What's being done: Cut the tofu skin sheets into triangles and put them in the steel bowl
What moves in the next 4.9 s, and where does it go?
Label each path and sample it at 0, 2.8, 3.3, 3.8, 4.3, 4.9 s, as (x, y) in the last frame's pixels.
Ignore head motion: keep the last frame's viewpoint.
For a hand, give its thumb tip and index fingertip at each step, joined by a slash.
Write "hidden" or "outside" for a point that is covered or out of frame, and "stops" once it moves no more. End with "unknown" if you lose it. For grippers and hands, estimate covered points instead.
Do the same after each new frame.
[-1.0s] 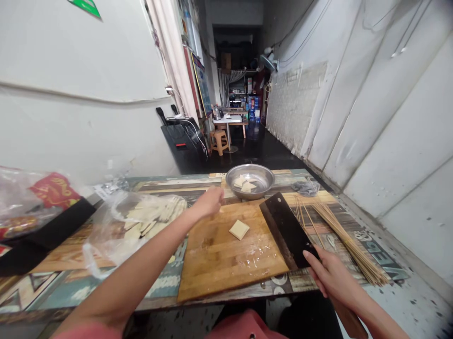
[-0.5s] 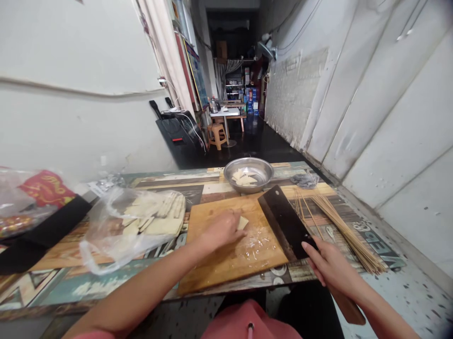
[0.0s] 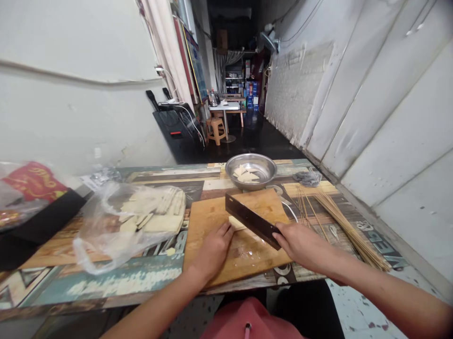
black cleaver with wooden handle: (255, 223) hidden hidden hidden (293, 226) (300, 225)
rectangular tofu skin sheet: hidden hidden hidden (140, 235) (239, 227) (251, 216)
left hand: (226, 237)/(235, 227) (141, 224)/(141, 215) (134, 212)/(139, 207) (127, 224)/(130, 218) (231, 241)/(234, 230) (243, 217)/(246, 219)

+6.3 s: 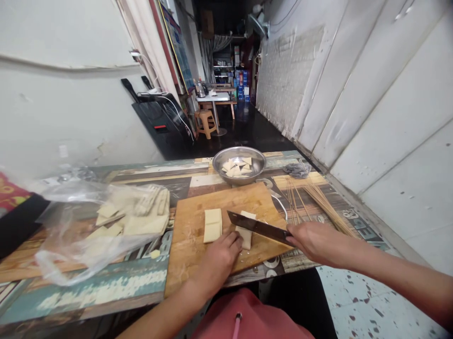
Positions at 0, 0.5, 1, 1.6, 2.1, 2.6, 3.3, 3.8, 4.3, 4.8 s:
black cleaver with wooden handle: (260, 228) (265, 229) (265, 233) (268, 233) (272, 215) (276, 197) (279, 193) (265, 213) stops
left hand: (239, 249)/(245, 242) (251, 242)/(245, 236) (244, 242)/(244, 236) (245, 242)/(245, 237) (245, 240)/(244, 230) (237, 218)/(241, 212) (245, 223)/(255, 207) (240, 227)/(251, 222) (238, 227)/(245, 220) (237, 228)/(244, 221)
right hand: (289, 237)/(295, 241) (294, 241)/(300, 247) (296, 244)/(304, 253) (295, 244)/(303, 253) (298, 236)/(299, 241) (296, 212)/(299, 217) (302, 208)/(304, 214) (289, 221)/(294, 229) (286, 219)/(292, 225) (285, 219)/(291, 227)

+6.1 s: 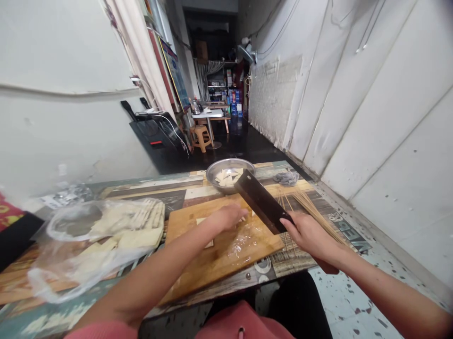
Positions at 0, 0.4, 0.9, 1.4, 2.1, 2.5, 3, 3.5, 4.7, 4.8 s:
black cleaver with wooden handle: (263, 202) (281, 200) (272, 208) (218, 225) (212, 222) (221, 232) (219, 234) (219, 234) (244, 167) (247, 171)
rectangular tofu skin sheet: (206, 235) (206, 235) (206, 235) (191, 232) (195, 240) (195, 240) (192, 241) (193, 240) hidden hidden
left hand: (235, 225)/(244, 218) (231, 201)/(236, 193) (221, 191)/(220, 187) (197, 245)/(202, 239) (208, 252)/(205, 248) (210, 250)/(208, 245) (201, 253)/(207, 245) (201, 254)/(206, 246) unknown
right hand: (282, 219)/(286, 227) (297, 217)/(301, 228) (286, 223)/(288, 233) (238, 228)/(245, 233) (232, 225)/(239, 229) (244, 235)/(252, 240) (241, 236)/(250, 240) (242, 234)/(250, 238) (260, 181)/(266, 185) (262, 184)/(267, 190)

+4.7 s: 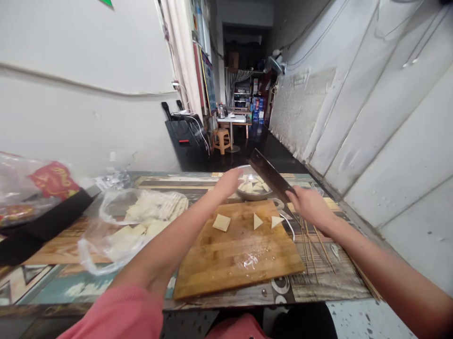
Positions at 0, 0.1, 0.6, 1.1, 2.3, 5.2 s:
black cleaver with wooden handle: (273, 177) (276, 182) (240, 219) (237, 222) (274, 223) (274, 242)
right hand: (289, 194)/(293, 199) (291, 197)/(294, 204) (257, 227)/(261, 233) (252, 226)/(257, 234) (288, 241)/(289, 253) (283, 266)/(287, 284)

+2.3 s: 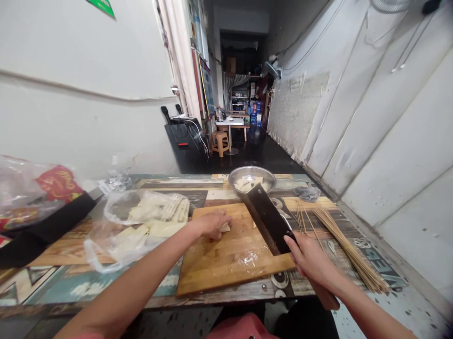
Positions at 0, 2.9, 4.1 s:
black cleaver with wooden handle: (273, 220) (273, 239) (287, 238)
rectangular tofu skin sheet: hidden (170, 232) (227, 224)
left hand: (219, 234)/(230, 227) (162, 240)/(164, 228) (213, 235)/(223, 217)
right hand: (286, 236)/(287, 248) (282, 261)/(286, 278) (298, 261)/(301, 277)

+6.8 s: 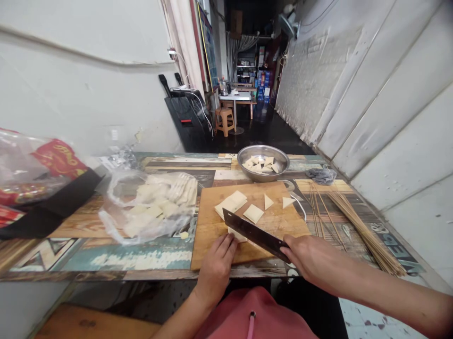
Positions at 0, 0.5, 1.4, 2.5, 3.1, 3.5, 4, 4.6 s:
black cleaver with wooden handle: (258, 235) (257, 224) (286, 218) (274, 225) (325, 213) (326, 219) (307, 217) (292, 173)
rectangular tofu skin sheet: (237, 234) (236, 236) (233, 227) (233, 227) (238, 228) (266, 228) hidden hidden
small square of tofu skin: (253, 214) (253, 214) (270, 229) (263, 229) (264, 219) (271, 218) (276, 207) hidden
left hand: (230, 253)/(240, 240) (230, 247)/(237, 236) (263, 238)/(265, 232) (255, 245)/(260, 236) (239, 241)/(239, 228) (259, 229)/(263, 221) (287, 210)/(273, 188) (286, 160)/(280, 146)
right hand: (285, 248)/(289, 256) (285, 239)/(287, 246) (314, 234)/(316, 241) (303, 236)/(306, 242) (335, 224)/(342, 231) (334, 229)/(342, 238) (316, 228)/(321, 235) (289, 188)/(290, 193)

